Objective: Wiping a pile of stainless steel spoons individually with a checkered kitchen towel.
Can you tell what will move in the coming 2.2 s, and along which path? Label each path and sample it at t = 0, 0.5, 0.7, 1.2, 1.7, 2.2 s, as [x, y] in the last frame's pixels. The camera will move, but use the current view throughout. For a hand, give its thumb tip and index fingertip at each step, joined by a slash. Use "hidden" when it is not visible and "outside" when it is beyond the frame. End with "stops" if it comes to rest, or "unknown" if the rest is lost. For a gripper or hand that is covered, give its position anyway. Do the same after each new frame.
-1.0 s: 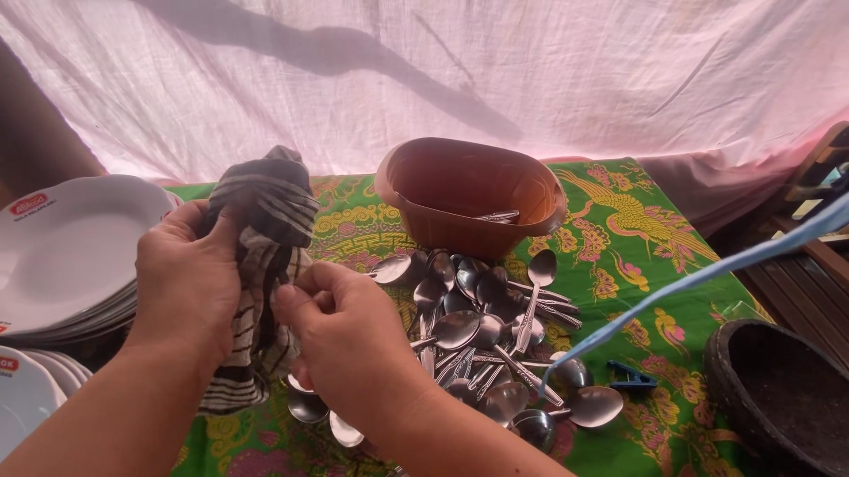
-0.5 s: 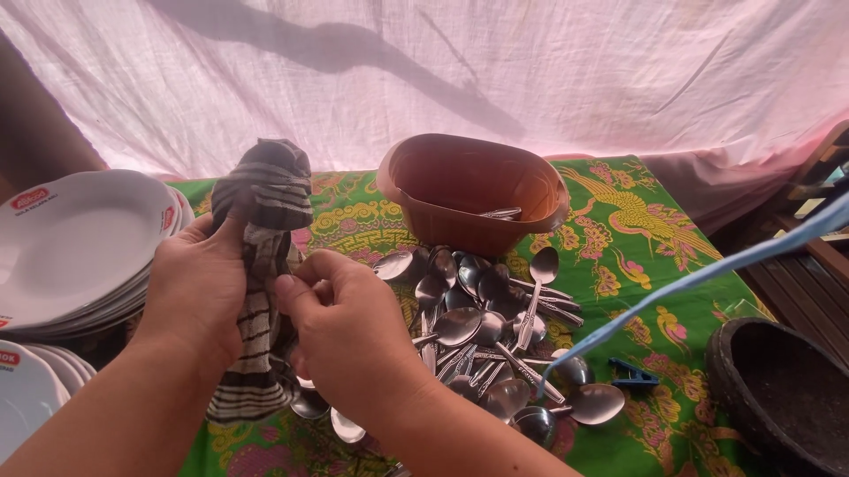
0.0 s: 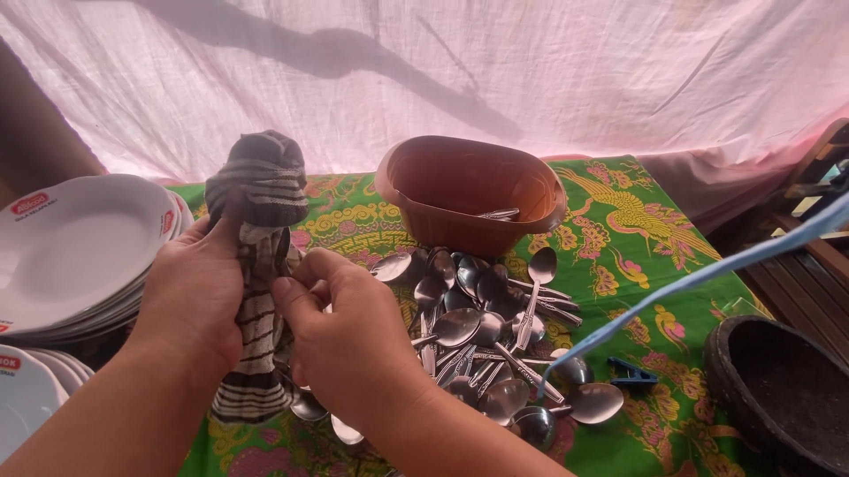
black and white checkered kitchen towel: [260, 262] [251, 242] [292, 246] [265, 243] [258, 269] [265, 276]
stainless steel spoon: [281, 272] [275, 266] [283, 267] [305, 269] [315, 299] [344, 317]
left hand: [236, 192]/[266, 206] [250, 184]/[268, 201] [289, 219]/[317, 240] [212, 199]/[267, 206] [210, 208]/[263, 217] [163, 177]/[298, 217]
right hand: [275, 286]/[279, 303] [271, 274]/[274, 296] [301, 263]/[296, 280] [317, 262]/[312, 292] [309, 261]/[312, 292] [317, 251]/[309, 283]

